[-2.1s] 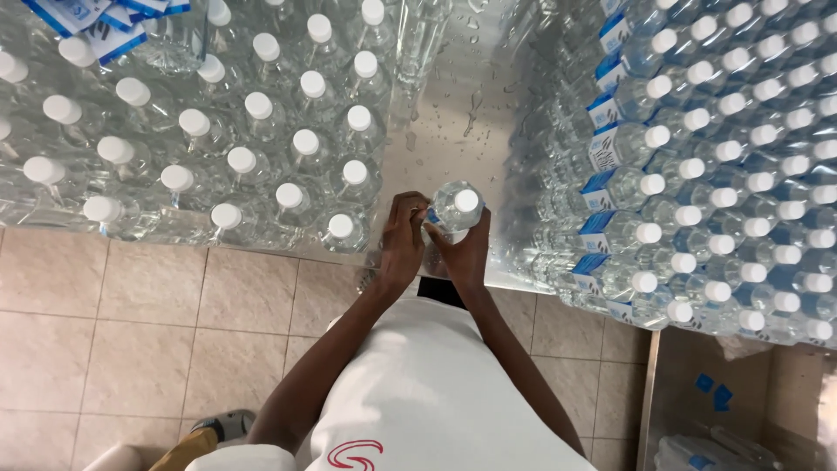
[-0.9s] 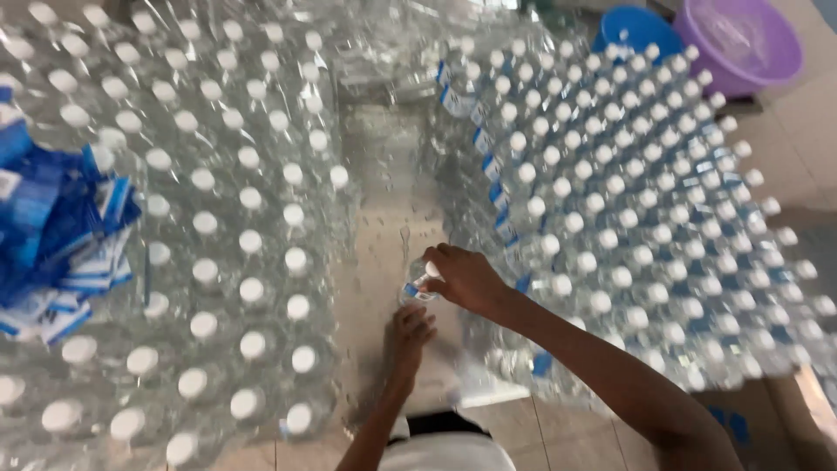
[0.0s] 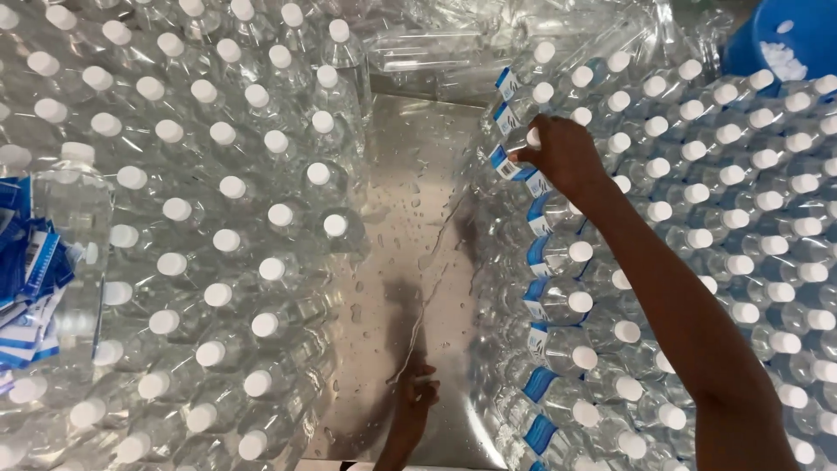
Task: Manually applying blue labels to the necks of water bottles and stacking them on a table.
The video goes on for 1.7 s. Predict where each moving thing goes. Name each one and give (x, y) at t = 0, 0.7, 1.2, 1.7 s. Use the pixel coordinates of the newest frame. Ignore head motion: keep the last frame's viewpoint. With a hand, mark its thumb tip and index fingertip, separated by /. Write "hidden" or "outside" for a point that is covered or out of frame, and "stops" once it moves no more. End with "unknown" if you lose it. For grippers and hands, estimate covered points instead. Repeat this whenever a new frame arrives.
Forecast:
clear water bottle with white cap: (514, 158) (523, 154) (511, 159) (496, 165)
left hand: (434, 387)/(432, 371) (399, 465)/(405, 445) outside (106, 440)/(119, 397)
right hand: (510, 158)/(534, 135) (515, 140)/(544, 119) (450, 170)/(470, 99) (326, 258)/(348, 197)

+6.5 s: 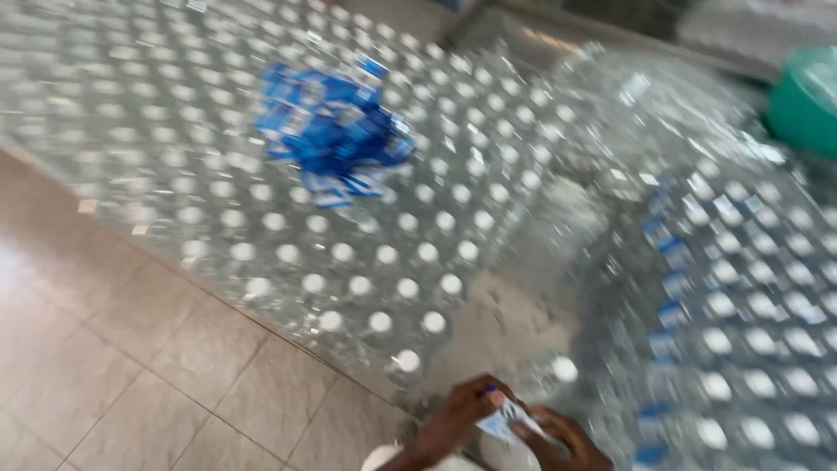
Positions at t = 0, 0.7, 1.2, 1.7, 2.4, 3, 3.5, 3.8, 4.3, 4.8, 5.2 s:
blue and white sleeve label: (505, 417) (552, 459) (552, 442) (586, 378) (561, 370) (552, 367) (550, 364) (548, 363) (549, 362) (544, 370) (545, 369)
left hand: (500, 395)/(509, 403) outside/(527, 420) (517, 394)/(522, 412) (605, 362)/(581, 364) (550, 374)/(563, 353) (544, 372)/(548, 348) (529, 374)/(534, 351) (537, 375)/(533, 351) (536, 374)/(535, 350) (541, 378)/(536, 348) (534, 376)/(535, 346)
right hand: (513, 422)/(524, 416) (575, 438)/(574, 445) (580, 431)/(581, 424) (583, 403)/(589, 382) (533, 402)/(540, 385) (576, 384)/(582, 363) (566, 384)/(566, 361) (566, 382)/(567, 358) (573, 380)/(573, 351) (579, 381)/(570, 356) (572, 386)/(569, 359)

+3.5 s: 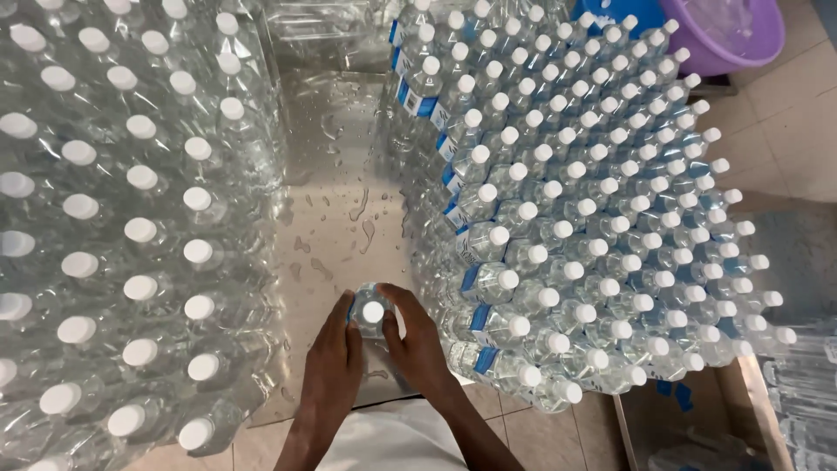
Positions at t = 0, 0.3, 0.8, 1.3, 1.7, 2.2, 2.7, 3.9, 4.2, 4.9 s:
left hand: (352, 324)/(351, 293) (359, 320)/(350, 292) (359, 318)/(352, 289) (364, 321)/(351, 289) (358, 321)/(349, 288) (355, 327)/(345, 292) (352, 327)/(340, 292) (384, 332)/(336, 290) (381, 332)/(336, 287) (331, 332)/(326, 305)
right hand: (388, 312)/(380, 288) (390, 306)/(382, 281) (394, 301)/(383, 273) (399, 299)/(383, 277) (397, 306)/(383, 281) (401, 301)/(385, 280) (400, 304)/(388, 279) (406, 294)/(385, 278) (394, 303)/(382, 285) (390, 319)/(387, 307)

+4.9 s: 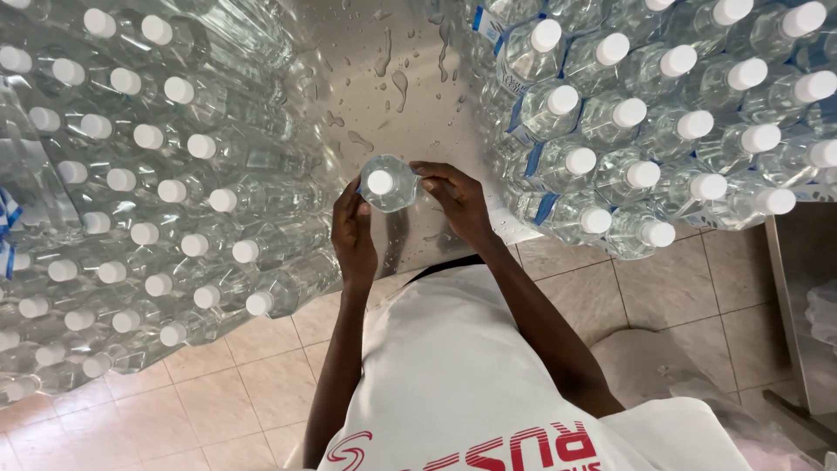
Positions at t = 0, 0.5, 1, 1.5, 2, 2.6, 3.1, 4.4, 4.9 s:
left hand: (364, 206)/(352, 179) (351, 190)/(356, 186) (343, 196)/(345, 172) (354, 179)/(367, 152) (354, 177)/(371, 149) (364, 188)/(368, 163) (398, 215)/(366, 168) (410, 207)/(360, 178) (391, 206)/(361, 172)
right hand: (423, 182)/(416, 170) (387, 215)/(404, 146) (399, 216)/(405, 153) (407, 174)/(391, 150) (409, 183)/(409, 158) (405, 222)/(415, 156) (403, 215)/(406, 158) (394, 210)/(423, 145) (397, 215)/(423, 152)

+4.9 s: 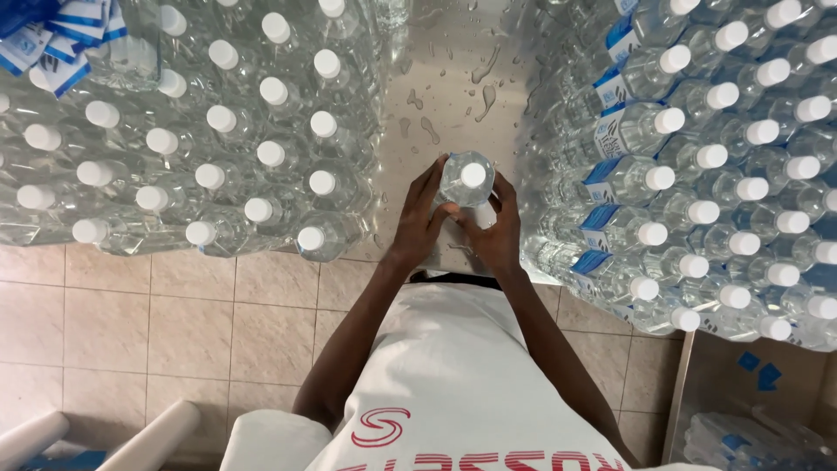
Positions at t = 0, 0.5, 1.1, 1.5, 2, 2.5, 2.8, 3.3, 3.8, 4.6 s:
left hand: (455, 202)/(441, 159) (446, 189)/(445, 170) (445, 174)/(448, 176) (432, 174)/(438, 173) (470, 205)/(453, 149) (481, 216)/(458, 151) (471, 216)/(458, 153) (458, 214)/(451, 158) (450, 202)/(450, 160) (461, 204)/(452, 161)
right hand: (450, 213)/(497, 168) (444, 214)/(500, 163) (445, 207)/(478, 167) (446, 214)/(494, 158) (451, 210)/(498, 161) (466, 200)/(509, 163) (464, 207)/(506, 170) (463, 209)/(506, 170) (446, 218)/(504, 165) (453, 192)/(505, 158)

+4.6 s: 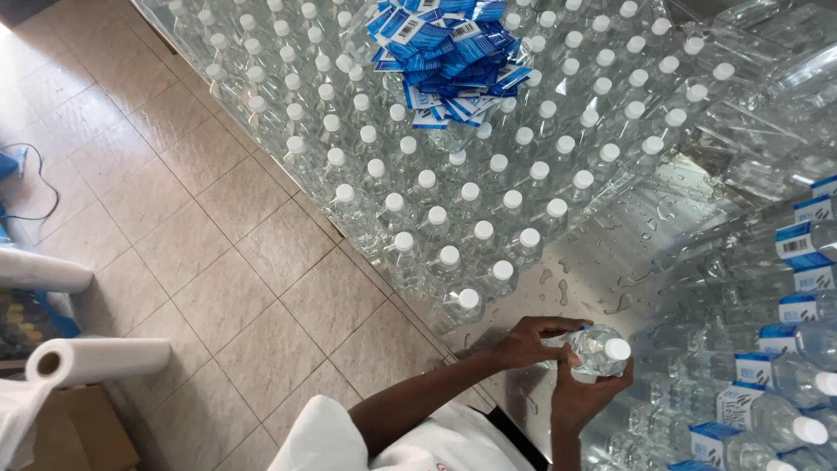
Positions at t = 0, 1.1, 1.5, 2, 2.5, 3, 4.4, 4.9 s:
clear water bottle with white cap: (599, 352) (602, 341) (607, 344) (605, 345) (608, 335) (732, 279) (821, 284) (821, 284)
blue and white sleeve label: (585, 344) (590, 330) (600, 331) (597, 333) (596, 329) (724, 280) (804, 285) (804, 285)
left hand: (575, 361)/(585, 326) (575, 324)/(582, 324) (580, 313)/(584, 320) (572, 313)/(583, 312) (575, 353)/(581, 314) (691, 302)/(701, 261) outside/(610, 394) (361, 333)/(394, 319)
right hand: (566, 348)/(629, 355) (584, 377)/(626, 364) (546, 356)/(608, 359) (548, 359)/(599, 351) outside/(581, 458) outside (666, 365)/(612, 293) (475, 370)/(446, 277)

